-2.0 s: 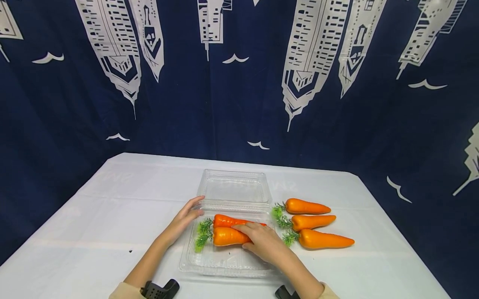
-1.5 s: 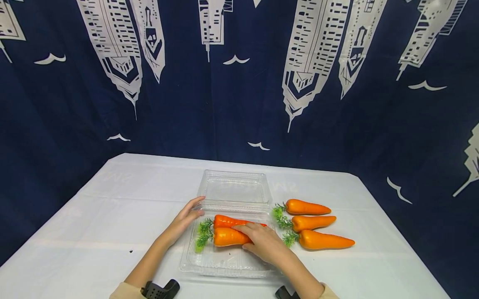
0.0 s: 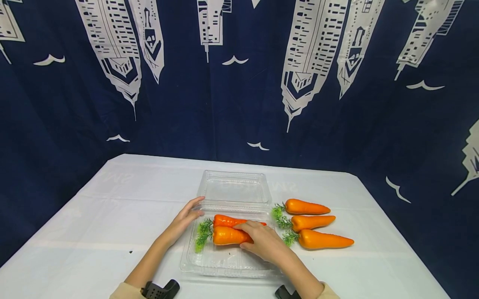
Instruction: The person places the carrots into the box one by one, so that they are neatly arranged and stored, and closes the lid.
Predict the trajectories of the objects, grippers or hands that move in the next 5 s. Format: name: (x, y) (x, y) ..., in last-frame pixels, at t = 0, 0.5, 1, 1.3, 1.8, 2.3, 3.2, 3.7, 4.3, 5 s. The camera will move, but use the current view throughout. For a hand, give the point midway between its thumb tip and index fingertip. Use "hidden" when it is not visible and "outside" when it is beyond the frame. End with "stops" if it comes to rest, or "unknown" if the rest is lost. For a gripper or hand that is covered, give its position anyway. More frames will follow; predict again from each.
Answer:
right hand: (242, 237) (242, 237) (242, 236) (241, 235) (242, 234) (250, 228) (283, 226) (307, 229) (323, 230) (322, 237)

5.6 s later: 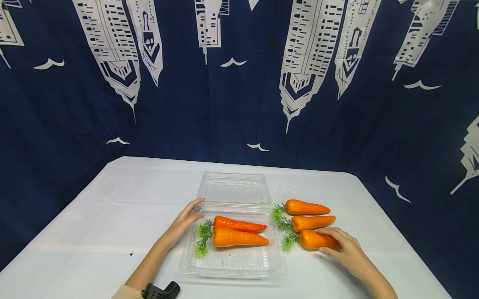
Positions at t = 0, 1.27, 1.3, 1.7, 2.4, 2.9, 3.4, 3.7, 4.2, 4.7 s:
right hand: (322, 239) (323, 241) (323, 241) (324, 243) (330, 246) (333, 246) (335, 245) (337, 245) (338, 243) (339, 239)

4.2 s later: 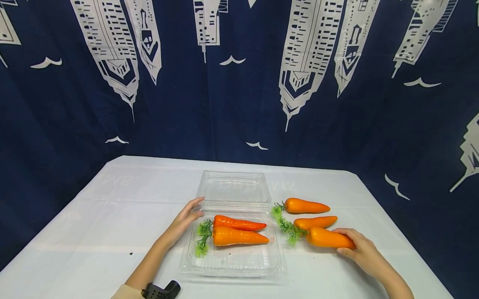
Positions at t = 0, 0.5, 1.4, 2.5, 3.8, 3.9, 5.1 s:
large orange toy carrot with green leaves: (331, 239) (331, 235) (329, 231) (299, 240) (273, 247) (271, 247) (239, 252)
right hand: (338, 241) (339, 237) (337, 232) (308, 240) (285, 247) (283, 247) (251, 250)

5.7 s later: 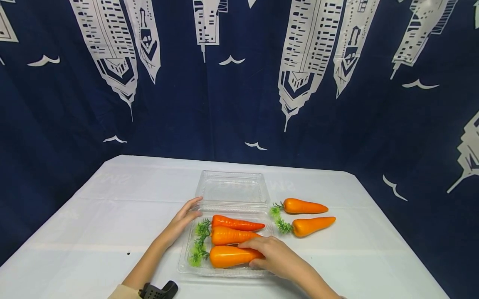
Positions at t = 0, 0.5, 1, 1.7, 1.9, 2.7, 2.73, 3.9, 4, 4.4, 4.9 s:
right hand: (249, 255) (249, 255) (255, 248) (280, 226) (286, 222) (309, 218) (309, 219) (318, 226) stops

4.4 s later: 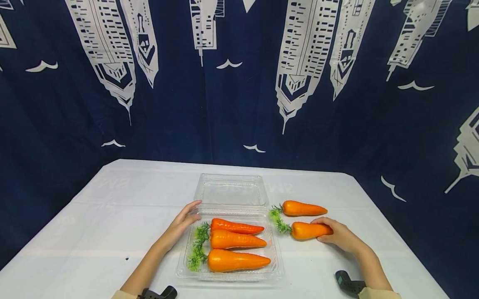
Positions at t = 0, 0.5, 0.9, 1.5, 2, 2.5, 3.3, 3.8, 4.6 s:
orange toy carrot with green leaves: (311, 230) (310, 229) (311, 228) (315, 225) (319, 220) (315, 219) (302, 218) (294, 221) (279, 223)
right hand: (318, 231) (317, 229) (319, 229) (324, 225) (328, 222) (324, 219) (315, 219) (307, 221) (292, 223)

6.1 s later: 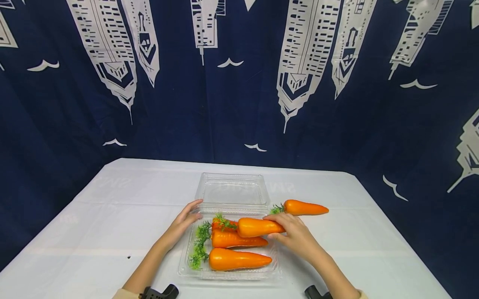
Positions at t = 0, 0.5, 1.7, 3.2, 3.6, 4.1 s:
orange toy carrot with green leaves: (260, 228) (253, 228) (244, 227) (238, 224) stops
right hand: (271, 227) (266, 229) (261, 229) (272, 222) (275, 220) (287, 212)

